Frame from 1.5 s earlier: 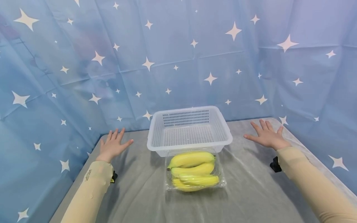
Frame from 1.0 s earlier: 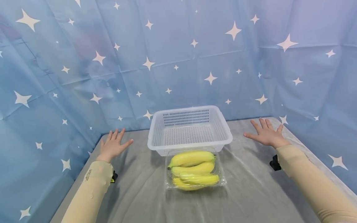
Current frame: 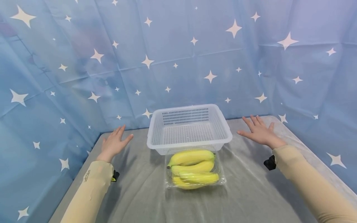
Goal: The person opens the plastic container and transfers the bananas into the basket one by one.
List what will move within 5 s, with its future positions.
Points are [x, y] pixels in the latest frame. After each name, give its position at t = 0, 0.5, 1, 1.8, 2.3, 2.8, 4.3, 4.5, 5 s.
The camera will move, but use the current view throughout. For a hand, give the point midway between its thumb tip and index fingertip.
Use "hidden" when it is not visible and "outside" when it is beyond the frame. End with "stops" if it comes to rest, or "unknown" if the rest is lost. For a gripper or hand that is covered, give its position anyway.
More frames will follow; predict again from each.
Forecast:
left hand: [132, 130] [134, 135] [148, 147] [167, 158] [168, 159] [169, 162] stops
right hand: [246, 124] [244, 123] [240, 132] [216, 155] [207, 166] [196, 171] unknown

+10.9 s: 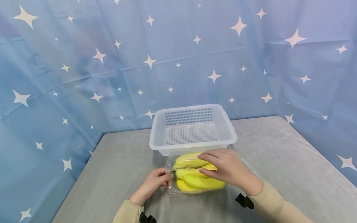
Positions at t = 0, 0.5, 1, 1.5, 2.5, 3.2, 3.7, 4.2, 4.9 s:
clear plastic clamshell container: [199, 172] [198, 175] [196, 178] [203, 181] [208, 184] [210, 186] [211, 187] [212, 187] [207, 186]
left hand: [176, 178] [172, 182] [167, 183] [165, 176] [172, 167] [163, 168] [166, 185] [165, 182] [163, 174]
right hand: [202, 164] [206, 153] [214, 139] [229, 141] [245, 156] [250, 163] [253, 166] [255, 171] [250, 177]

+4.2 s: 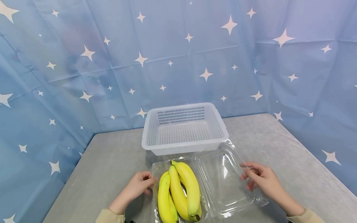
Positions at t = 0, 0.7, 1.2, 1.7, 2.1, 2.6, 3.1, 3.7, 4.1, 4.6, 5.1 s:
clear plastic clamshell container: [205, 185] [200, 185] [197, 183] stops
yellow banana: [191, 182] [191, 182] [191, 182] [191, 182] [191, 182] [191, 182] [191, 182] [191, 182] [191, 182] [191, 182] [183, 174]
left hand: [159, 182] [156, 173] [156, 170] [155, 170] [156, 170] [156, 171] [156, 170] [156, 165] stops
right hand: [247, 168] [241, 173] [237, 177] [237, 178] [238, 179] [238, 176] [214, 174] [188, 175] [186, 182] [186, 188] [186, 192]

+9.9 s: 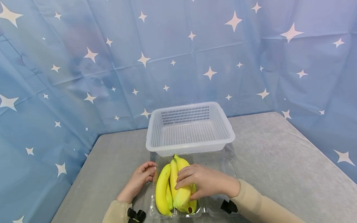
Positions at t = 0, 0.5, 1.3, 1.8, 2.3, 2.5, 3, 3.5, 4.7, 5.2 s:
yellow banana: [185, 177] [185, 177] [187, 175] [189, 174] [191, 170] [192, 168] [193, 160] [196, 149] [199, 128] [200, 126]
right hand: [187, 195] [188, 195] [189, 193] [190, 193] [192, 188] [192, 187] [194, 176] [196, 166] [200, 143] [200, 138]

